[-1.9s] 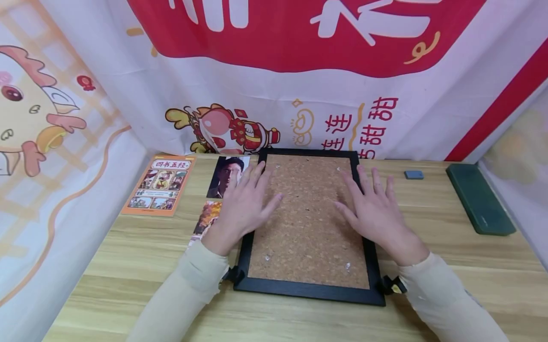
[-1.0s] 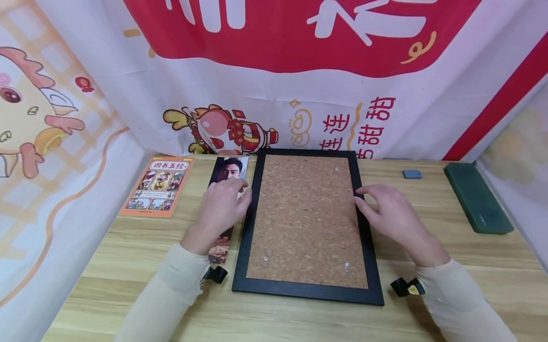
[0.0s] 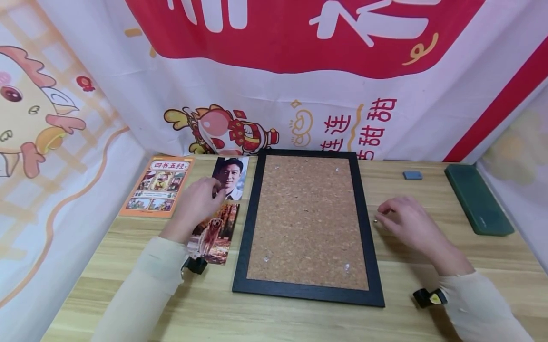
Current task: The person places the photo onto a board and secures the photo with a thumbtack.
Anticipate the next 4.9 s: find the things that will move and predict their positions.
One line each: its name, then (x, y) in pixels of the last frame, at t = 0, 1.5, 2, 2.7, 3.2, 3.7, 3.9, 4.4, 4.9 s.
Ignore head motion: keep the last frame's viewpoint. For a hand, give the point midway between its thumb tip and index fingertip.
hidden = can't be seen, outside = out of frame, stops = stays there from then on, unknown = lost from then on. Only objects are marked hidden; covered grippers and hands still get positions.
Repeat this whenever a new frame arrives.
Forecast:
portrait photo of a man: (228, 178) (224, 176) (222, 178) (234, 178) (252, 178) (273, 180) (280, 181) (294, 181) (302, 181)
small metal thumbtack: (375, 221) hidden hidden hidden hidden hidden hidden hidden (367, 212)
left hand: (218, 188) (208, 179) (204, 175) (218, 174) (236, 175) (257, 176) (264, 177) (278, 177) (286, 178)

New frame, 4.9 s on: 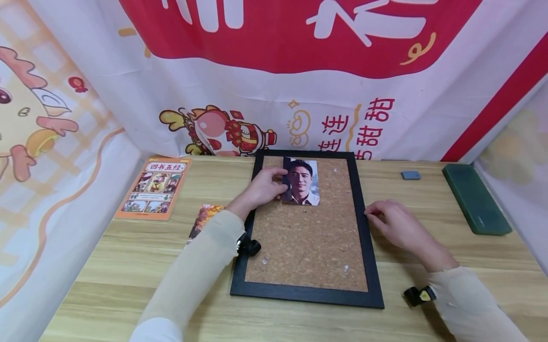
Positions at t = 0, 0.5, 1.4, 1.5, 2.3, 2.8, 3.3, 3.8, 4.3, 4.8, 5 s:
small metal thumbtack: (366, 213) (361, 207) (319, 171) (314, 169) (305, 161) stops
right hand: (362, 215) (358, 210) (316, 173) (313, 170) (303, 160) stops

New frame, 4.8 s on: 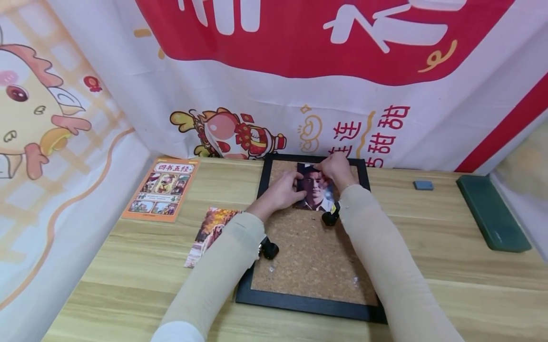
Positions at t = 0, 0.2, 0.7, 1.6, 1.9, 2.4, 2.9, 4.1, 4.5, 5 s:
photo of a golden retriever: (209, 230) (209, 230) (209, 230) (209, 230) (209, 230) (209, 230) (209, 238) (215, 242) (213, 239) (209, 235)
left hand: (300, 185) (301, 185) (302, 185) (265, 194) (249, 203) (220, 214) (206, 224) (200, 221) (201, 220) (196, 216)
right hand: (312, 169) (313, 169) (318, 171) (351, 196) (363, 206) (389, 226) (390, 236) stops

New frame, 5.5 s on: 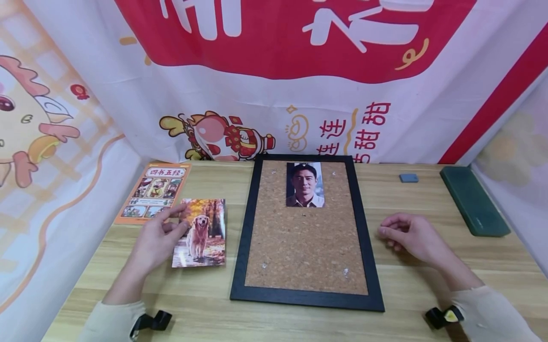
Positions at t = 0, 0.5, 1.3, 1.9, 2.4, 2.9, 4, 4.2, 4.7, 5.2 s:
photo of a golden retriever: (200, 233) (219, 230) (256, 236) (280, 241) (297, 242) (305, 242) stops
small metal thumbtack: (378, 229) (375, 229) (372, 227) (362, 226) (353, 225) (339, 223) (305, 211) stops
left hand: (185, 213) (202, 211) (238, 220) (262, 223) (279, 227) (286, 228) stops
right hand: (375, 229) (371, 231) (368, 228) (358, 226) (348, 225) (334, 224) (302, 213) stops

